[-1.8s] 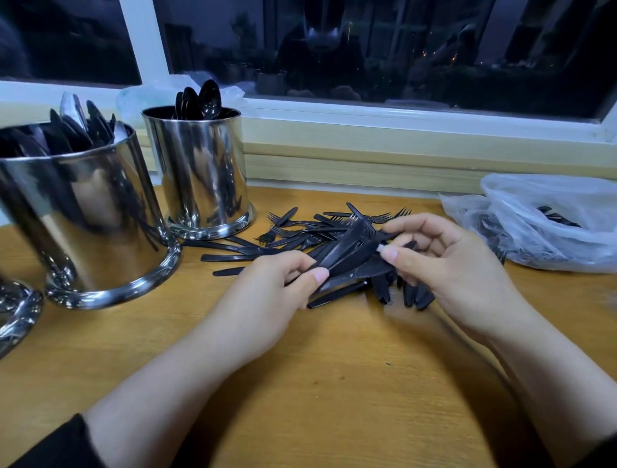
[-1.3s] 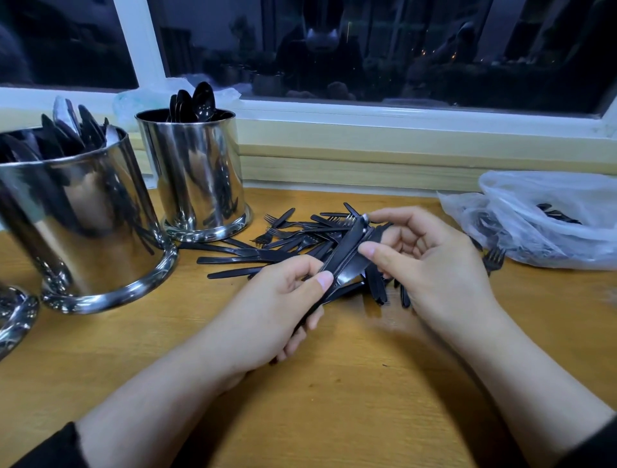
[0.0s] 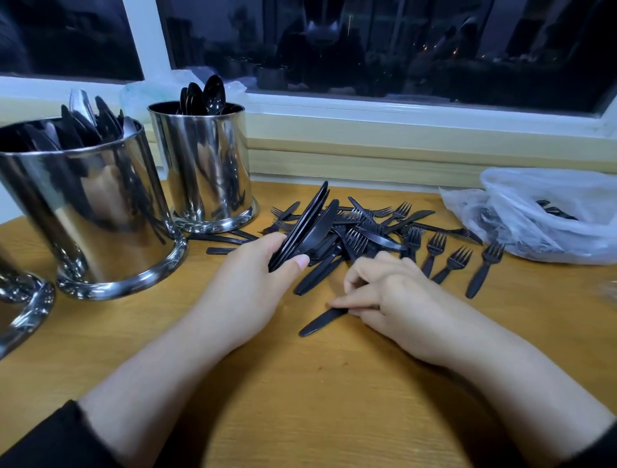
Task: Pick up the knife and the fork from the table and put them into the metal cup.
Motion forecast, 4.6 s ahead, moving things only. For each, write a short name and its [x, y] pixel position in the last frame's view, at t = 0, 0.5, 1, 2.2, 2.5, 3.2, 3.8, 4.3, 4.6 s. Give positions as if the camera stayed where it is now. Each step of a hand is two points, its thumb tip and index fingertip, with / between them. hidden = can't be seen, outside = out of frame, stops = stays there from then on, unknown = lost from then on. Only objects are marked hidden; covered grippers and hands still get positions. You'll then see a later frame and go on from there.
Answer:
bunch of black plastic knives: [307, 230] [318, 241] [315, 229] [383, 233] [386, 236] [384, 232] [373, 227] [385, 232] [379, 232]
bunch of black plastic forks: [328, 317] [343, 311] [345, 317] [422, 255] [426, 252] [422, 249] [407, 235] [416, 243] [416, 242]
black plastic fork: [484, 268] [484, 268] [484, 268] [486, 271] [482, 273] [522, 281] [409, 263] [431, 250] hidden
left hand: [305, 252]/[305, 266] [320, 266]/[314, 265] [318, 255]/[302, 281] [393, 267]/[373, 286] [396, 265]/[376, 291] [393, 263]/[378, 291] [381, 255]/[382, 265] [396, 264]/[390, 278] [388, 265]/[384, 276]
right hand: [342, 304]/[316, 295] [400, 261]/[398, 263] [378, 280]/[388, 284] [505, 242]/[508, 253] [494, 243]/[499, 257] [489, 237]/[491, 245] [420, 234]/[427, 244] [426, 228]/[435, 251] [474, 241]/[473, 243]

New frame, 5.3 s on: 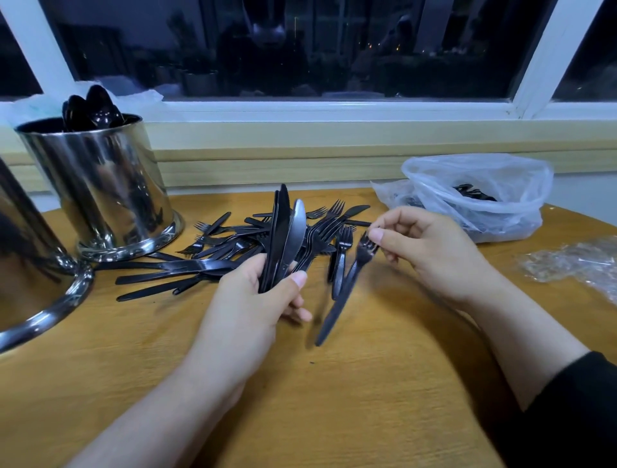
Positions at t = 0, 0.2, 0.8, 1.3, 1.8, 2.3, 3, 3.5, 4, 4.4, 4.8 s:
bunch of black plastic knives: [284, 236] [291, 239] [281, 235] [271, 233] [276, 231] [286, 236] [268, 230] [271, 231] stops
bunch of black plastic forks: [314, 243] [319, 246] [311, 243] [304, 239] [308, 235] [314, 242] [297, 237] [300, 239] stops
black plastic fork: [348, 286] [320, 286] hidden hidden hidden hidden hidden hidden hidden hidden hidden
black plastic fork: [341, 261] [341, 261] [341, 261] [357, 264] [296, 251] [307, 258] hidden hidden hidden hidden hidden
black plastic fork: [335, 269] [335, 269] [335, 269] [335, 269] [335, 269] [335, 269] [335, 269] [335, 269] [375, 296] [369, 313] [368, 294]
black plastic fork: hidden hidden [330, 266] [330, 266] [330, 266] [330, 266] [330, 266] [330, 266] [360, 278] [349, 295] [349, 295]
left hand: [296, 274]/[299, 278] [303, 273]/[309, 273] [296, 266]/[289, 296] [286, 263]/[285, 282] [289, 259]/[300, 259] [300, 261]/[309, 257] [282, 263]/[287, 278] [284, 260]/[291, 272] [287, 262]/[294, 270] [287, 263]/[294, 266] [286, 264]/[294, 271]
right hand: [372, 235]/[371, 238] [344, 233]/[345, 233] [383, 229]/[386, 224] [379, 225]/[378, 232] [343, 210]/[345, 213] [335, 209]/[339, 211] [382, 212]/[377, 218] [330, 224]/[347, 220] [343, 247]/[348, 241] [354, 267]/[347, 260] [375, 243]/[370, 241]

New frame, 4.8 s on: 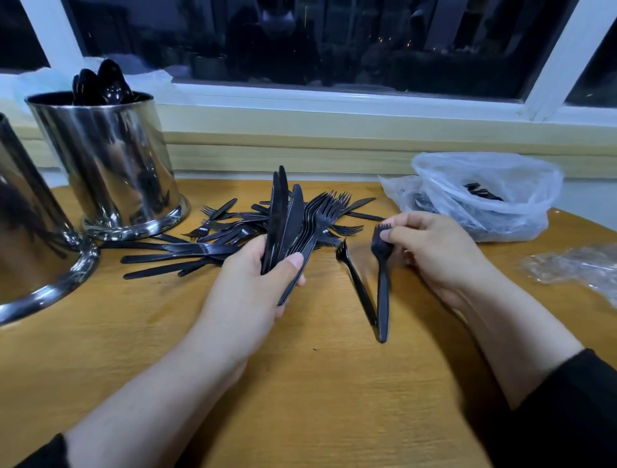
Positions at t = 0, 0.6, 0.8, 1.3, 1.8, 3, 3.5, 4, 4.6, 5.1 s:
bunch of black plastic knives: [281, 220] [293, 223] [292, 223] [286, 220] [277, 219] [280, 216] [293, 219] [288, 214] [221, 209] outside
bunch of black plastic forks: [312, 230] [322, 241] [321, 239] [316, 234] [308, 230] [313, 231] [326, 235] [322, 243] [297, 233] outside
black plastic fork: [383, 280] [324, 255] [320, 252] hidden hidden hidden hidden hidden hidden hidden
black plastic fork: [358, 283] [358, 283] [358, 283] [358, 283] [349, 246] [315, 248] [323, 262] hidden hidden hidden
left hand: [294, 251]/[301, 259] [303, 253]/[313, 249] [303, 252]/[312, 255] [304, 253]/[306, 253] [296, 248]/[298, 248] [298, 250]/[304, 249] [315, 254]/[321, 251] [298, 242]/[319, 251] [224, 237]/[243, 246] unknown
right hand: [382, 236]/[377, 233] [351, 210]/[354, 207] [349, 209]/[355, 205] [370, 203]/[366, 210] [341, 246]/[356, 258] [333, 214]/[343, 222] [334, 209]/[328, 220] [337, 212]/[329, 217] [307, 196]/[297, 195] outside

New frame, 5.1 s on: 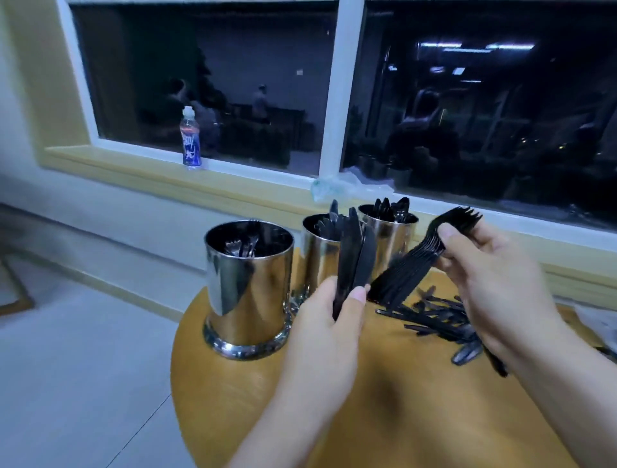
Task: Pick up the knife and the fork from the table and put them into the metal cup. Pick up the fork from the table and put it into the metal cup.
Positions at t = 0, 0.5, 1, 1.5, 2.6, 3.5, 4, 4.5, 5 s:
bunch of black plastic knives: [353, 259] [221, 240] [284, 258] [369, 268] [354, 227] hidden hidden hidden hidden
bunch of black plastic forks: [419, 261] [281, 207] [262, 237] [262, 237] [262, 237] hidden hidden hidden hidden
pile of black plastic cutlery: [443, 318] [443, 318] [443, 318] [443, 318] [443, 318] [480, 335] [510, 381] [521, 396] [527, 408]
black plastic knife: hidden hidden hidden hidden hidden [519, 304] [537, 344] [549, 367] [537, 367]
left hand: [355, 284]/[364, 299] [222, 265]/[235, 279] [273, 274]/[294, 312] [355, 286]/[350, 320] [445, 336]/[447, 342] [491, 310]/[454, 293] [518, 356]/[498, 350] [528, 359]/[503, 337] [527, 368]/[506, 367]
right hand: [442, 225]/[427, 229] [280, 173]/[281, 187] [293, 224]/[309, 263] [360, 238]/[365, 256] [548, 353]/[539, 369] [508, 310]/[496, 313] [536, 370]/[516, 350] [558, 374]/[546, 366] [536, 375]/[536, 379]

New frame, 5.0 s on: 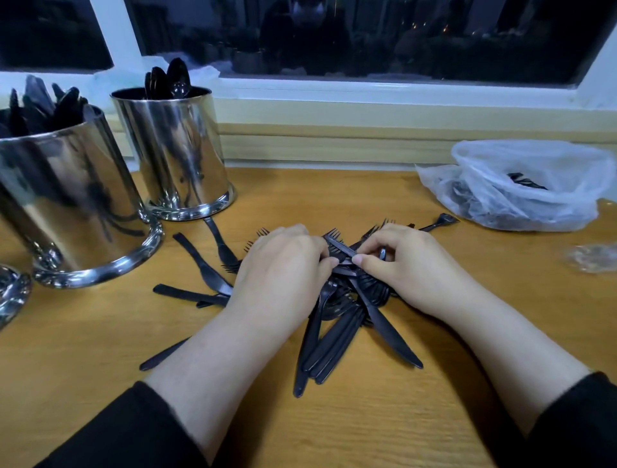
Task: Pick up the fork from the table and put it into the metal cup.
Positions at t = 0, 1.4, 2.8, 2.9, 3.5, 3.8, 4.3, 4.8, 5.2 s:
black plastic fork: hidden [365, 200] [343, 206] [344, 201] [362, 214] [364, 211] [358, 217] [338, 202] [309, 177]
black plastic fork: hidden [389, 243] [396, 233] [407, 221] [361, 236] hidden hidden hidden hidden
black plastic fork: [436, 224] [436, 224] [436, 224] [436, 224] [436, 224] [436, 224] [427, 233] [418, 201] [386, 212]
black plastic knife: [343, 248] [400, 255] stops
left hand: [339, 252]/[325, 257] [345, 212]/[345, 215] [331, 219]/[334, 215] [331, 217]/[337, 217] [345, 229]/[368, 232] [352, 225]/[363, 225] [351, 227]/[352, 217] [327, 217]/[333, 207] [298, 199]/[316, 199]
right hand: [353, 256]/[357, 259] [427, 212]/[435, 231] [404, 199]/[404, 208] [441, 176]/[438, 182] [385, 191]/[393, 198] [443, 185]/[437, 192] [453, 221]/[440, 210] [443, 189]/[437, 181] [408, 184]/[414, 171]

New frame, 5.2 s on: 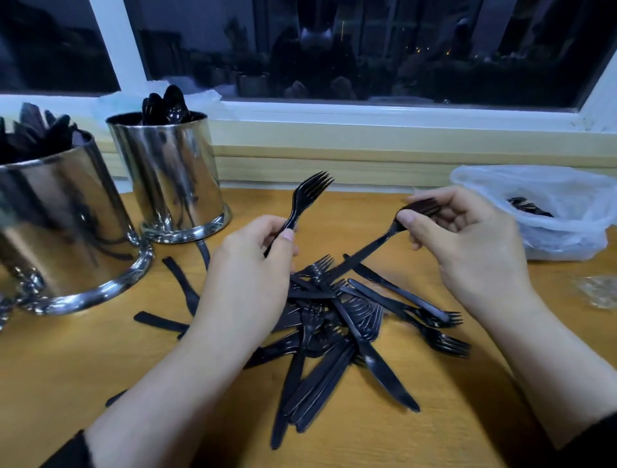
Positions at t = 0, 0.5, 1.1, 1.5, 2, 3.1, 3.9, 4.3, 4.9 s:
black plastic fork: [298, 206] [330, 216] [362, 235] [370, 258] [368, 258] [358, 236] [349, 215] [388, 247] [368, 247]
black plastic fork: [378, 243] [355, 264] hidden hidden hidden hidden hidden hidden hidden
black plastic fork: [410, 319] [410, 319] [410, 319] [411, 315] [413, 307] [441, 268] [401, 271] [401, 268] [382, 260]
left hand: [285, 228]/[305, 228] [313, 235]/[332, 240] [348, 254]/[362, 267] [358, 271]/[356, 294] [358, 271]/[359, 292] [349, 255]/[355, 273] [335, 240]/[345, 245] [366, 267]/[385, 289] [364, 273]/[348, 302]
right hand: [401, 214]/[407, 201] [367, 214]/[384, 231] [465, 211]/[470, 254] [433, 346]/[465, 340] [437, 339]/[458, 321] [447, 287]/[461, 291] [440, 261]/[421, 260] [430, 251]/[450, 258] [438, 293]/[446, 298]

